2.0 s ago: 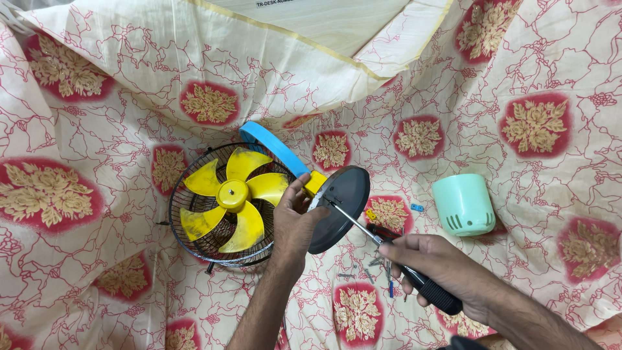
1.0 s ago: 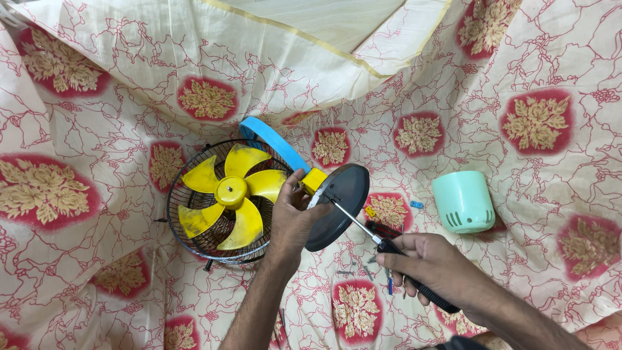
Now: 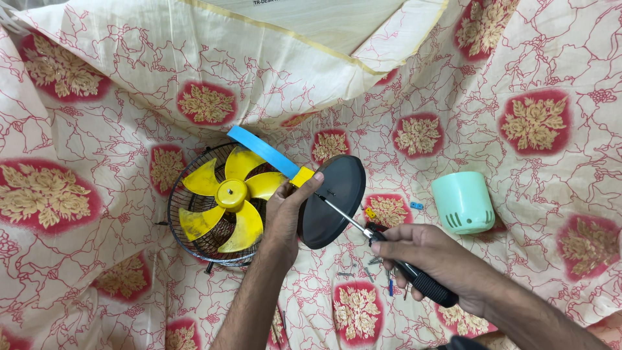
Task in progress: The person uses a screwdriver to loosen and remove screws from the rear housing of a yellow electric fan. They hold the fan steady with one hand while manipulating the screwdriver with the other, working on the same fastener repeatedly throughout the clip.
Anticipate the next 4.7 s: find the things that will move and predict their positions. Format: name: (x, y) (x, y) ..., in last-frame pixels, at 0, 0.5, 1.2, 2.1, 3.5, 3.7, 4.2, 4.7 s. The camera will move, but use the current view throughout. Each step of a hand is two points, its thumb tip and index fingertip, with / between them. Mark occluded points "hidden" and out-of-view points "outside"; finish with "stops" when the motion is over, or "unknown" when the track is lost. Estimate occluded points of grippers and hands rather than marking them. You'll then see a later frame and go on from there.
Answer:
black-handled screwdriver: (394, 256) (390, 257) (392, 260) (390, 262) (386, 251) (388, 254) (399, 269) (398, 272)
fan stand with blue arm, yellow joint and round black base: (302, 177) (301, 179) (305, 182) (305, 185) (307, 185) (314, 191) (322, 197) (321, 198)
left hand: (318, 178)/(309, 177) (317, 181)/(307, 181) (321, 185)/(311, 184) (322, 187)/(309, 182) (325, 187)/(311, 182) (337, 195)/(308, 186) (344, 204)/(313, 197) (342, 203)/(313, 194)
right hand: (376, 240)/(380, 255) (382, 232)/(370, 262) (372, 239)/(370, 261) (376, 236)/(370, 265) (369, 258)/(387, 258) (374, 261)/(392, 260) (382, 265)/(390, 270) (386, 254)/(385, 277)

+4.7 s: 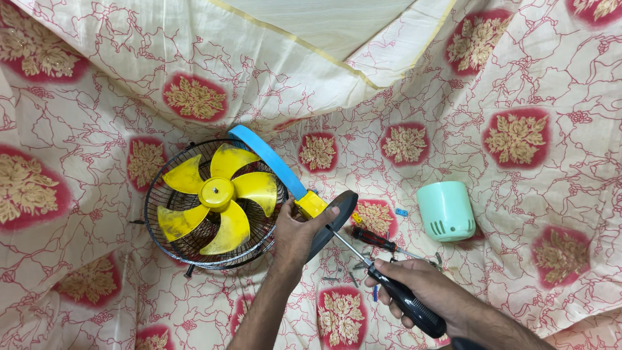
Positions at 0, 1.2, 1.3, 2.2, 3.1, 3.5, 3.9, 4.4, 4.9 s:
black-handled screwdriver: (388, 282) (388, 272) (384, 264) (384, 272) (386, 270) (381, 262) (381, 267) (369, 254) (375, 255)
fan stand with blue arm, yellow joint and round black base: (311, 204) (307, 199) (306, 199) (307, 197) (304, 192) (306, 198) (301, 193) (295, 191) (298, 188)
left hand: (334, 212)/(302, 200) (330, 204)/(300, 194) (330, 205)/(296, 196) (330, 201)/(301, 194) (326, 196)/(300, 192) (330, 202)/(300, 195) (321, 196)/(300, 190) (314, 195)/(298, 191) (316, 190)/(303, 187)
right hand: (377, 264)/(374, 287) (373, 267)/(381, 277) (372, 274)/(386, 274) (375, 263)/(378, 274) (372, 263)/(379, 273) (370, 264)/(380, 283) (369, 261)/(378, 269) (367, 254)/(377, 264) (369, 259)/(371, 247)

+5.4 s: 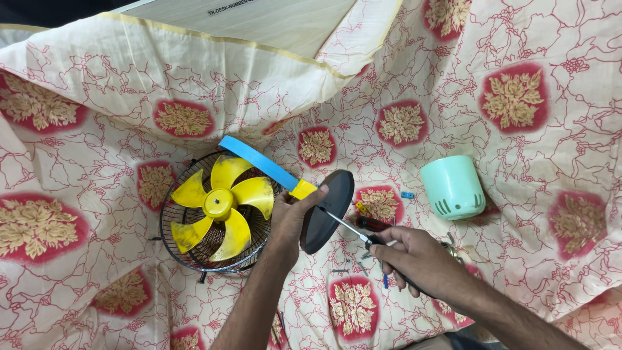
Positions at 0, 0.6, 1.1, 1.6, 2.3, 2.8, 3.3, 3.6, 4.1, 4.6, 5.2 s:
black-handled screwdriver: (378, 244) (346, 195) (335, 195) (331, 198) (333, 194) (371, 203) (398, 260) (392, 257) (389, 259) (389, 266) (389, 267)
fan stand with blue arm, yellow joint and round black base: (303, 190) (311, 203) (308, 205) (308, 206) (311, 202) stops
left hand: (324, 190)/(310, 189) (334, 207)/(309, 196) (331, 209)/(301, 201) (330, 210)/(302, 199) (330, 212)/(307, 193) (328, 211)/(308, 195) (330, 215)/(309, 200) stops
right hand: (375, 251)/(378, 253) (336, 224)/(344, 185) (330, 219)/(335, 199) (331, 218)/(332, 202) (330, 213)/(330, 197) (362, 217)/(372, 194) (388, 270)/(392, 260) (381, 266)/(384, 254) (379, 268)/(388, 256) (383, 267)/(385, 271) (382, 258)/(383, 276)

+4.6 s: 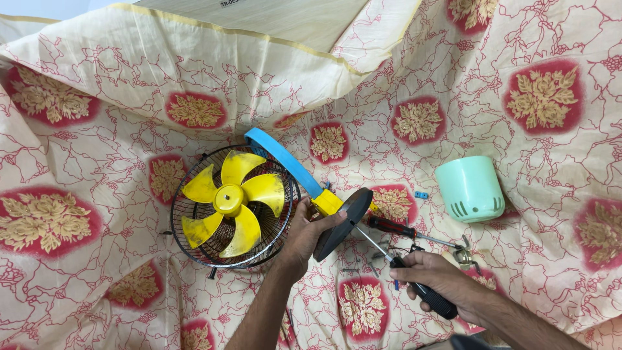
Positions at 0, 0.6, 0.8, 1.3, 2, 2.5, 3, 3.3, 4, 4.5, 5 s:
black-handled screwdriver: (402, 269) (402, 271) (404, 270) (403, 268) (405, 264) (400, 254) (400, 252) stops
left hand: (343, 215)/(323, 199) (341, 216)/(321, 199) (342, 217)/(321, 200) (341, 217)/(319, 198) (341, 213)/(320, 198) (342, 199)/(322, 189) (343, 202)/(320, 188) (342, 203)/(316, 188) stops
right hand: (396, 270)/(397, 274) (395, 261)/(396, 279) (398, 254)/(398, 278) (394, 263)/(401, 276) (398, 253)/(399, 270) (394, 250)/(396, 262) (396, 246)/(392, 259) (394, 251)/(398, 251) (400, 239)/(393, 258) (398, 240)/(399, 256) (396, 250)/(398, 247)

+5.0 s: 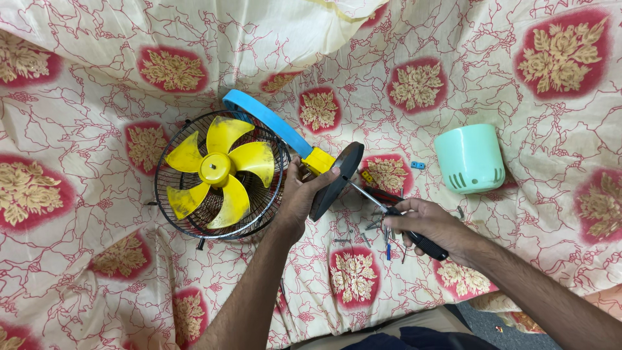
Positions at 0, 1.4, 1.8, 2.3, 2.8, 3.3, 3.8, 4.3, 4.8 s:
right hand: (392, 220)/(394, 217) (391, 222)/(395, 222) (390, 220)/(396, 223) (391, 218)/(394, 221) (391, 215)/(394, 220) (395, 208)/(397, 219) stops

